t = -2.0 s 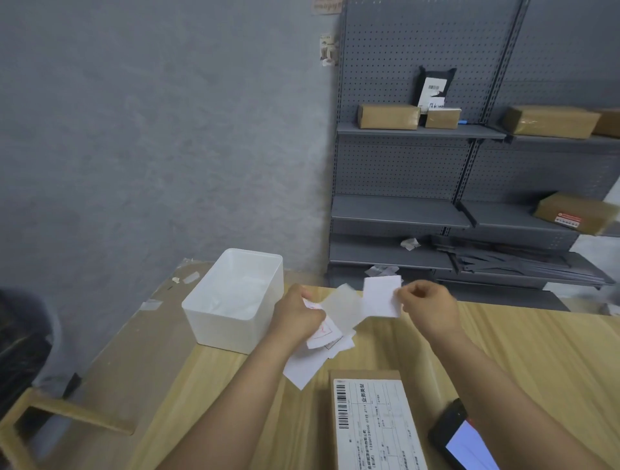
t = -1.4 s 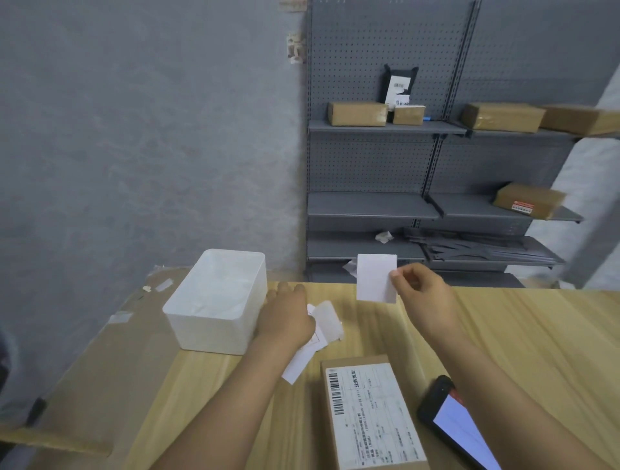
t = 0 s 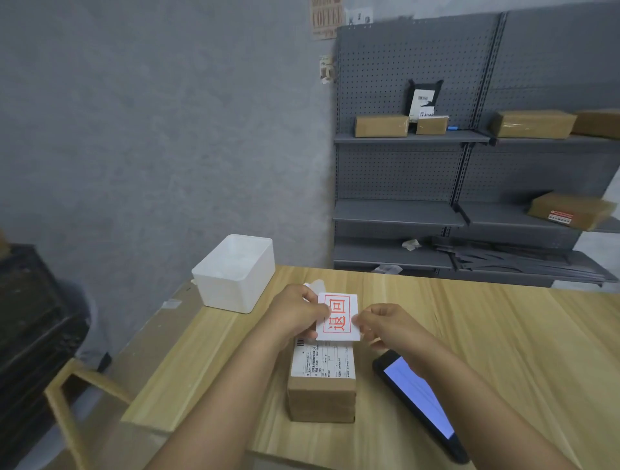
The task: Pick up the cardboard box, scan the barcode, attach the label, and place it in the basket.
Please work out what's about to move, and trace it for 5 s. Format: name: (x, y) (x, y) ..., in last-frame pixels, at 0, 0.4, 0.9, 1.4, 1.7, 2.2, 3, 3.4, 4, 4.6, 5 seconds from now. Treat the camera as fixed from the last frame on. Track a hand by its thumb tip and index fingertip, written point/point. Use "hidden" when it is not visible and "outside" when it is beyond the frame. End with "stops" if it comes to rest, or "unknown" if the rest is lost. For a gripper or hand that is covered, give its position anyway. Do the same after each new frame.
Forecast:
small cardboard box with shipping label: (323, 378) (323, 378) (323, 378) (321, 369) (309, 359) (161, 360) outside outside outside stops
white label with bold red stamp: (337, 316) (334, 324) (333, 330) (331, 333) (317, 330) (112, 338) outside outside outside outside hidden
left hand: (326, 307)/(317, 303) (324, 314)/(316, 309) (324, 317)/(318, 294) (300, 327)/(299, 314) (282, 337)/(280, 340) (107, 343)/(105, 347) outside outside outside outside (16, 286)/(30, 267)
right hand: (355, 316)/(355, 328) (348, 321)/(354, 335) (344, 328)/(357, 322) (347, 338)/(353, 317) (321, 354)/(330, 337) (133, 367)/(162, 336) outside outside outside outside (42, 295)/(60, 269)

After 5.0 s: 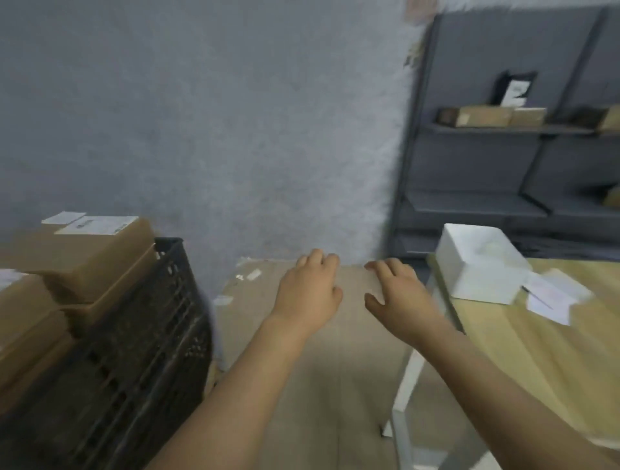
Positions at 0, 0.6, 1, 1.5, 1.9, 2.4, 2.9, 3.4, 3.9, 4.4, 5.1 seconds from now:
left hand: (336, 282)/(333, 260) outside outside outside outside outside outside outside outside outside outside
right hand: (363, 291)/(365, 262) outside outside outside outside outside outside outside outside outside outside

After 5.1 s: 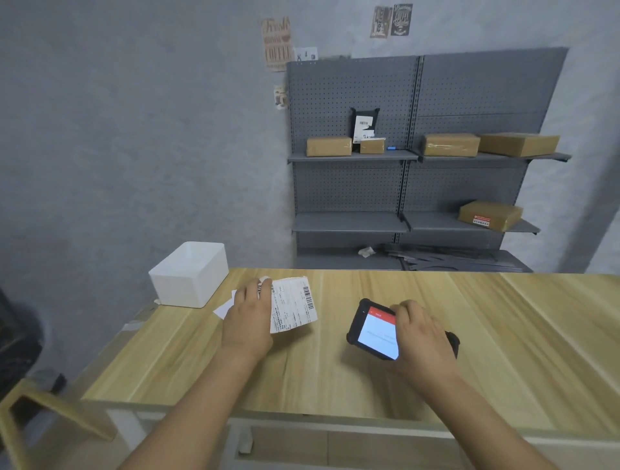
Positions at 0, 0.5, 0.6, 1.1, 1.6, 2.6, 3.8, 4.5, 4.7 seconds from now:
small cardboard box with two barcodes: (288, 305) (280, 324) (279, 328) (277, 335) (277, 340) stops
white label with faded red stamp: hidden hidden hidden hidden hidden (264, 280) (250, 254) (282, 263) (282, 275)
black handheld barcode scanner: (392, 335) (366, 357) (362, 358) (367, 372) stops
bunch of white red-stamped labels: (224, 308) (224, 308) (224, 308) (224, 308) (246, 302) (243, 304) (247, 297) stops
translucent label backing paper: (264, 286) (264, 286) (264, 286) (264, 286) (264, 288) (266, 260) (192, 236) hidden hidden
left hand: (266, 323)/(267, 276) (286, 348)/(245, 311) (289, 348)/(244, 311) (277, 335)/(253, 304) (250, 285)/(248, 280) (272, 254)/(268, 263) (183, 218)/(178, 225) (254, 239)/(252, 250) (270, 255)/(268, 266)
right hand: (387, 348)/(389, 307) (349, 373)/(371, 343) (346, 372)/(367, 345) (326, 325)/(338, 307) (286, 276)/(283, 281) (265, 272)/(269, 260) (264, 254)/(265, 256) (296, 260)/(297, 270) (294, 269)/(296, 280)

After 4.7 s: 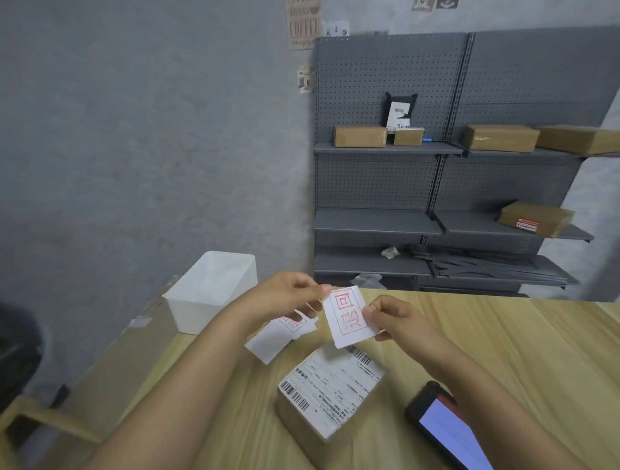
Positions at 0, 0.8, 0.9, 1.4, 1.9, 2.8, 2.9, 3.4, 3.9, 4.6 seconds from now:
small cardboard box with two barcodes: (329, 400) (329, 400) (329, 400) (345, 393) (344, 382) (65, 435) outside outside outside outside
white label with faded red stamp: (348, 315) (339, 372) (339, 375) (347, 368) (348, 362) (23, 434) outside outside outside outside
left hand: (331, 287)/(326, 299) (319, 363)/(313, 350) (317, 368)/(312, 351) (334, 365)/(342, 356) (310, 366)/(303, 354) outside outside outside outside outside
right hand: (363, 307)/(368, 323) (355, 363)/(366, 366) (350, 369)/(366, 368) (350, 361)/(345, 345) (381, 369)/(378, 343) (58, 456)/(64, 420) outside outside outside outside

